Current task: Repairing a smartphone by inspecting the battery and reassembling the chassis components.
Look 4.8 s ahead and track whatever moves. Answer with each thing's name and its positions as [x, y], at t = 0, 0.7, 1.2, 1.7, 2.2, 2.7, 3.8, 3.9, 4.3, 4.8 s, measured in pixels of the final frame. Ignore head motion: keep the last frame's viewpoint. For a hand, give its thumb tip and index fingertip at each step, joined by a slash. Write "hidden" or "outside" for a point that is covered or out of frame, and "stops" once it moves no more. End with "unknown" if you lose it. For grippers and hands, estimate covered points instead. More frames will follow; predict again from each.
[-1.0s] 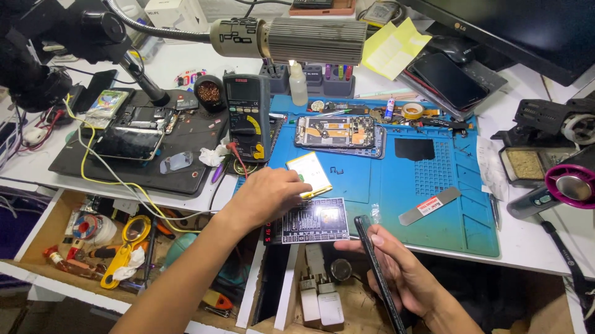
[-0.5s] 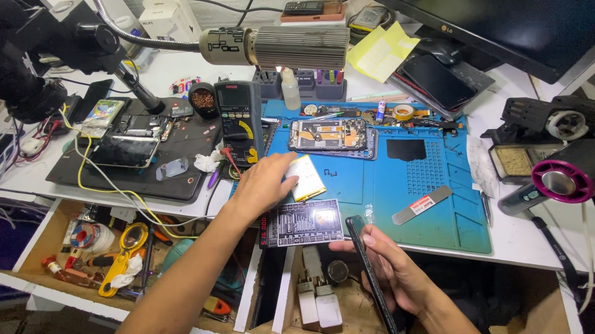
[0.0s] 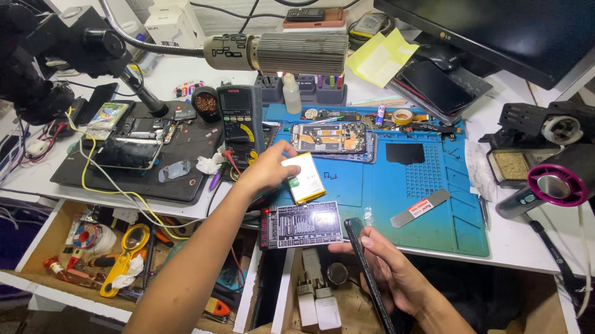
left hand: [298, 170]/[292, 159] [287, 171]/[290, 165] [289, 167]/[293, 162] [293, 170]/[292, 161] [296, 171]/[289, 166] [300, 178]/[298, 167] [293, 207]/[310, 195] [294, 206]/[310, 196] [293, 212]/[308, 200] [288, 212]/[303, 205]
right hand: [360, 238]/[364, 246] [359, 237]/[360, 245] [359, 237]/[364, 245] [358, 237]/[364, 244] [358, 238]/[364, 245] [359, 238]/[361, 244] [357, 236]/[356, 243] [357, 236]/[356, 242] stops

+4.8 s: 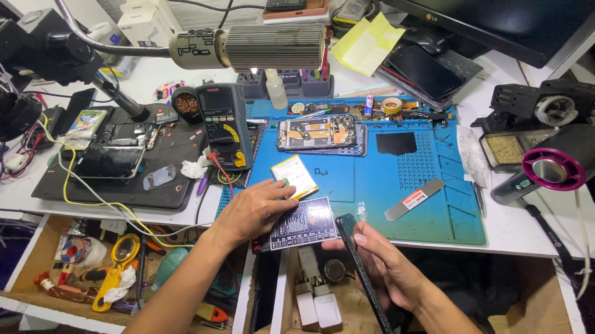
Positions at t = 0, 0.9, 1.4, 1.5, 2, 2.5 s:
right hand: [353, 234]/[352, 236] [353, 233]/[352, 237] [354, 235]/[350, 232] [356, 235]/[356, 222] [352, 234]/[342, 229] [353, 234]/[345, 230]

